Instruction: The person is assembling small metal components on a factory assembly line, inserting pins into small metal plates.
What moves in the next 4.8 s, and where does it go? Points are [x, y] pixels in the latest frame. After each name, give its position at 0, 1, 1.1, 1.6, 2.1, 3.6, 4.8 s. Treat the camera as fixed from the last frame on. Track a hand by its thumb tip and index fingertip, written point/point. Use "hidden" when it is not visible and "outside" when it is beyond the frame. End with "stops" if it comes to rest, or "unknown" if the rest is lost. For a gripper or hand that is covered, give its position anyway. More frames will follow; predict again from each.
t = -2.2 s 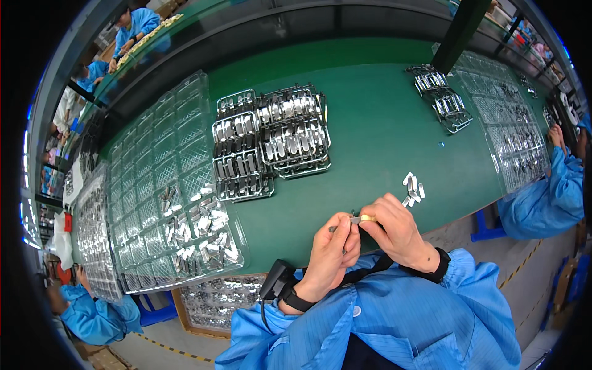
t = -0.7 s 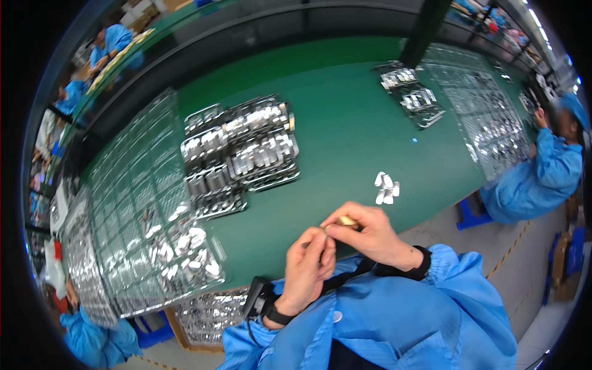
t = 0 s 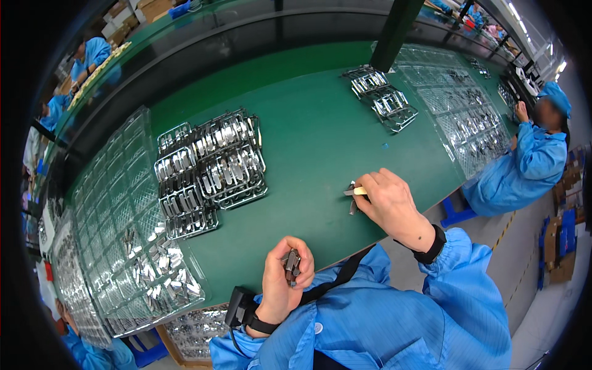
small knife with yellow handle: [358, 191] [336, 219] [334, 223] [334, 226] [331, 234] [328, 206] [350, 199]
small metal plate: hidden [307, 233] [306, 233] [308, 240] [307, 243] hidden [289, 256]
left hand: [285, 239]/[301, 257] [300, 239]/[312, 245] [299, 239]/[310, 247] [300, 240]/[313, 247] [304, 244]/[312, 252] unknown
right hand: [361, 195]/[367, 190] [315, 230]/[311, 225] [313, 231]/[309, 225] [312, 231]/[307, 230] [311, 238]/[304, 233] [328, 211]/[332, 205] [359, 197]/[362, 194]

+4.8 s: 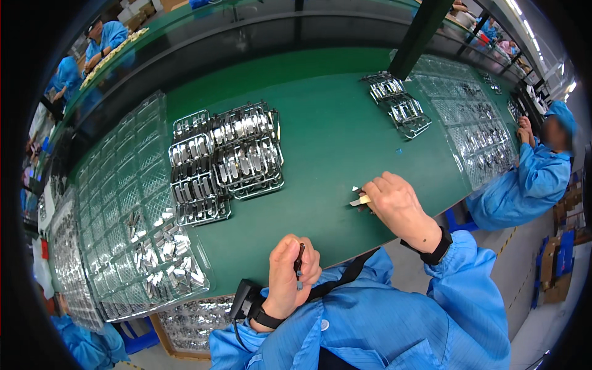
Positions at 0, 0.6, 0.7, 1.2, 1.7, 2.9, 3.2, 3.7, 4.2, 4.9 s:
small knife with yellow handle: [362, 200] [359, 202] [360, 202] [354, 243] [347, 250] [329, 232] [330, 235] [336, 210] [330, 215] [329, 221]
handful of small metal plates: [299, 268] [299, 272] [302, 269] [308, 259] [312, 264] hidden hidden hidden hidden hidden
small metal plate: hidden hidden hidden hidden [324, 238] [316, 232] [316, 235] [315, 250] [307, 241] hidden
left hand: [290, 238]/[301, 259] [294, 238]/[307, 254] [297, 236]/[310, 250] [306, 228]/[318, 236] [315, 237]/[321, 250] [309, 237]/[318, 245] [310, 240]/[318, 249] [309, 256]/[316, 263] [302, 243]/[311, 251] [291, 243]/[302, 250]
right hand: [371, 198]/[374, 195] [370, 196]/[373, 191] [370, 196]/[374, 191] [353, 226]/[349, 218] [341, 241]/[333, 231] [327, 240]/[331, 232] [326, 242]/[330, 234] [339, 212]/[342, 209] [325, 221]/[327, 217] [315, 222]/[311, 226]

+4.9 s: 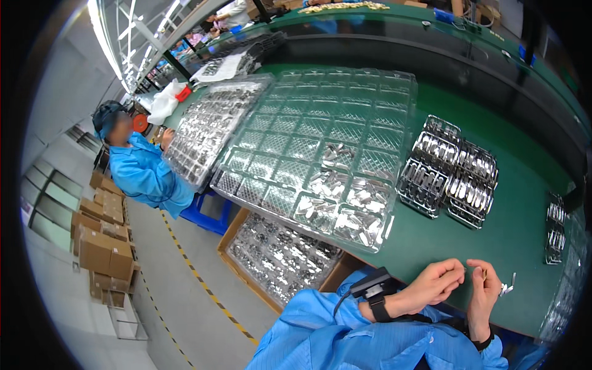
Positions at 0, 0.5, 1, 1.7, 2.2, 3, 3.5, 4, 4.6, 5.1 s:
small knife with yellow handle: [484, 274] hidden hidden [510, 304] [501, 303] [481, 300] [487, 282] [485, 285] [481, 285] [471, 277]
small metal plate: hidden hidden hidden [507, 289] [510, 277] [476, 275] [469, 275] [470, 271] [467, 271] [464, 268]
left hand: [460, 268]/[459, 278] [291, 142]/[297, 147] [286, 145]/[291, 149] [358, 204]/[357, 204] [455, 273]/[457, 267] [472, 270]/[465, 283] [466, 271]/[464, 282] [467, 271]/[468, 278] [465, 272]/[463, 280] [461, 262]/[460, 273]
right hand: [476, 268]/[471, 268] [472, 268]/[467, 272] [469, 270]/[463, 275] [507, 299]/[510, 294] [509, 289]/[513, 289] [484, 283]/[491, 269] [477, 269]/[473, 265] [475, 271]/[473, 264] [471, 274]/[471, 265] [466, 280]/[473, 274]

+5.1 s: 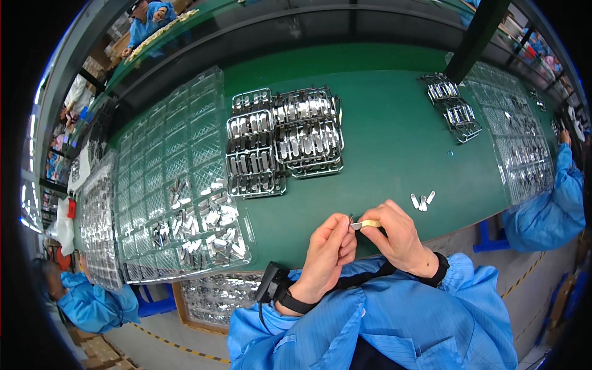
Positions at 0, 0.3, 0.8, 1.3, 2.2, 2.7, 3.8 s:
small knife with yellow handle: [366, 223] [364, 222] [363, 221] [377, 197] [435, 206] [433, 211] [403, 223]
small metal plate: [430, 197] [430, 197] [430, 197] [430, 197] [429, 195] [429, 193] [377, 222]
left hand: [342, 217]/[350, 228] [342, 217]/[348, 232] [341, 217]/[348, 232] [338, 219]/[345, 235] [351, 222]/[358, 226] [351, 216]/[355, 231] [370, 224]/[375, 239]
right hand: [363, 229]/[367, 219] [361, 227]/[365, 220] [360, 226]/[364, 220] [374, 205]/[377, 200] [427, 207]/[426, 197] [440, 203]/[436, 194] [380, 229]/[381, 216]

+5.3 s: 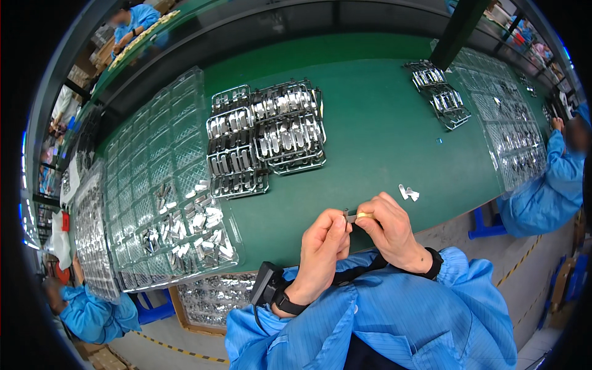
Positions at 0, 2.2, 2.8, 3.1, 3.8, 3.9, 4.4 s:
small knife with yellow handle: [362, 216] [371, 209] [419, 198] [411, 199] [378, 207] [379, 205] [374, 212]
small metal plate: [347, 215] [349, 224] [342, 232] hidden hidden hidden hidden
small metal plate: hidden hidden [410, 192] [405, 191] [351, 212] [351, 211] [350, 219]
left hand: [340, 216]/[347, 229] [341, 222]/[348, 236] [337, 228]/[343, 239] [325, 215]/[325, 230] [343, 216]/[351, 218] [343, 217]/[350, 219] [347, 220]/[353, 229]
right hand: [357, 220]/[362, 214] [358, 218]/[362, 210] [420, 200]/[420, 191] [415, 198]/[414, 191] [355, 211]/[352, 206] [356, 209]/[351, 203] [354, 216]/[347, 213]

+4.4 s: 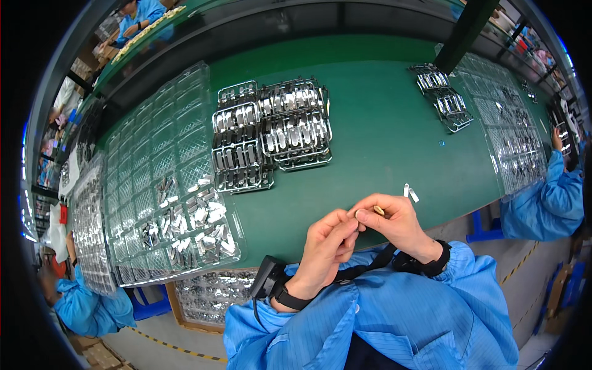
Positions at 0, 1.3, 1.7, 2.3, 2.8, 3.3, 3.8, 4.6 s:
small knife with yellow handle: [378, 210] [372, 201] [378, 192] [368, 224] [415, 200] [407, 205] [384, 238] [390, 214]
small metal plate: [413, 195] [413, 195] [413, 195] [413, 195] [398, 199] [382, 202] [363, 206] [363, 214]
left hand: [352, 217]/[358, 226] [346, 222]/[352, 233] [341, 220]/[347, 232] [346, 223]/[355, 233] [346, 216]/[353, 232] [357, 212]/[368, 221] [358, 209]/[368, 214] [356, 216]/[362, 227]
right hand: [359, 213]/[352, 211] [379, 196]/[382, 194] [373, 197]/[375, 195] [357, 227]/[356, 219] [409, 202]/[411, 185] [407, 194]/[407, 184] [369, 220]/[370, 208] [367, 215]/[364, 201]

